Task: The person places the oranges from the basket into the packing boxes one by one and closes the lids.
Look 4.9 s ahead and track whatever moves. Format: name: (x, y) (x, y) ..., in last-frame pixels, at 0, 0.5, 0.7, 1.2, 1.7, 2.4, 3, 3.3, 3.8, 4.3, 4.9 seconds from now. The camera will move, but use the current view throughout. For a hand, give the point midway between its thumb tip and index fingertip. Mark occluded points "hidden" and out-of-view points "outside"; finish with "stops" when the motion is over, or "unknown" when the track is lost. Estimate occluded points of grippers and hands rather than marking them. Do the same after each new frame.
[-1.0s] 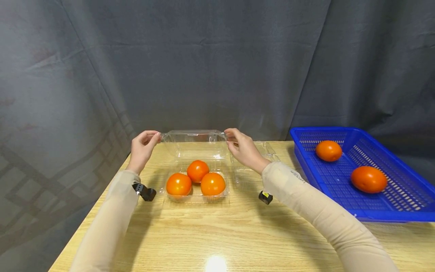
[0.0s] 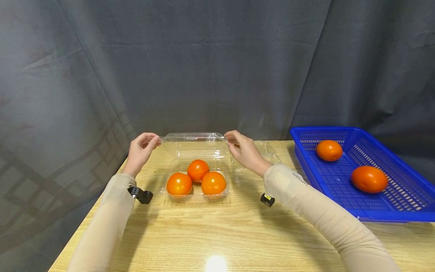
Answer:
clear plastic clamshell box: (196, 163) (196, 164) (197, 164) (196, 165) (197, 167) (196, 169) (196, 170) stops
left hand: (158, 138) (158, 140) (158, 141) (158, 143) (157, 146) (157, 151) (157, 154) (157, 157) (157, 161) (157, 165) (158, 170)
right hand: (228, 140) (228, 143) (227, 144) (227, 148) (227, 151) (226, 155) (226, 159) (226, 161) (226, 165) (228, 168) (227, 173)

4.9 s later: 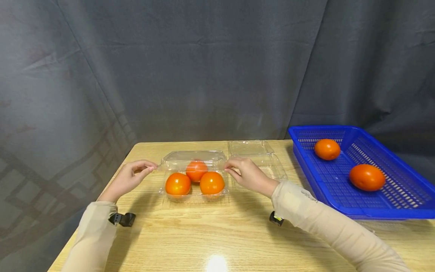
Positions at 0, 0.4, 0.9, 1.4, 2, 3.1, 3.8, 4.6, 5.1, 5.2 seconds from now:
left hand: (156, 170) (157, 175) (158, 179) (158, 182) (159, 185) (159, 190) (160, 194) (163, 199) stops
right hand: (226, 172) (226, 175) (228, 179) (228, 181) (227, 186) (227, 192) (227, 195) (227, 197) (227, 192) (228, 192)

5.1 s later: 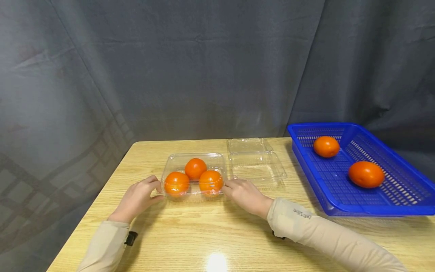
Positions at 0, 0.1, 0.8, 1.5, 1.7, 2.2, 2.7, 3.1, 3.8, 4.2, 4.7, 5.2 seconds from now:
left hand: (162, 199) (162, 198) (161, 198) (159, 197) (159, 197) (159, 198) (160, 197) (161, 197) (189, 179) (225, 178) (240, 186) (241, 191)
right hand: (227, 191) (227, 191) (228, 193) (228, 192) (228, 192) (228, 192) (226, 194) (226, 197) (242, 200) (258, 190) (272, 178) (294, 157)

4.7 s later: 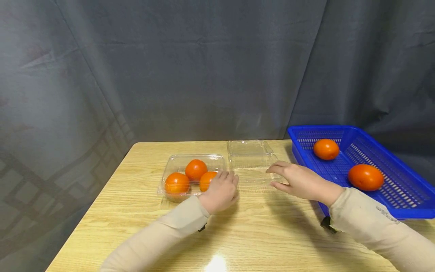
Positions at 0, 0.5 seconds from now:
right hand: (272, 180) (294, 159)

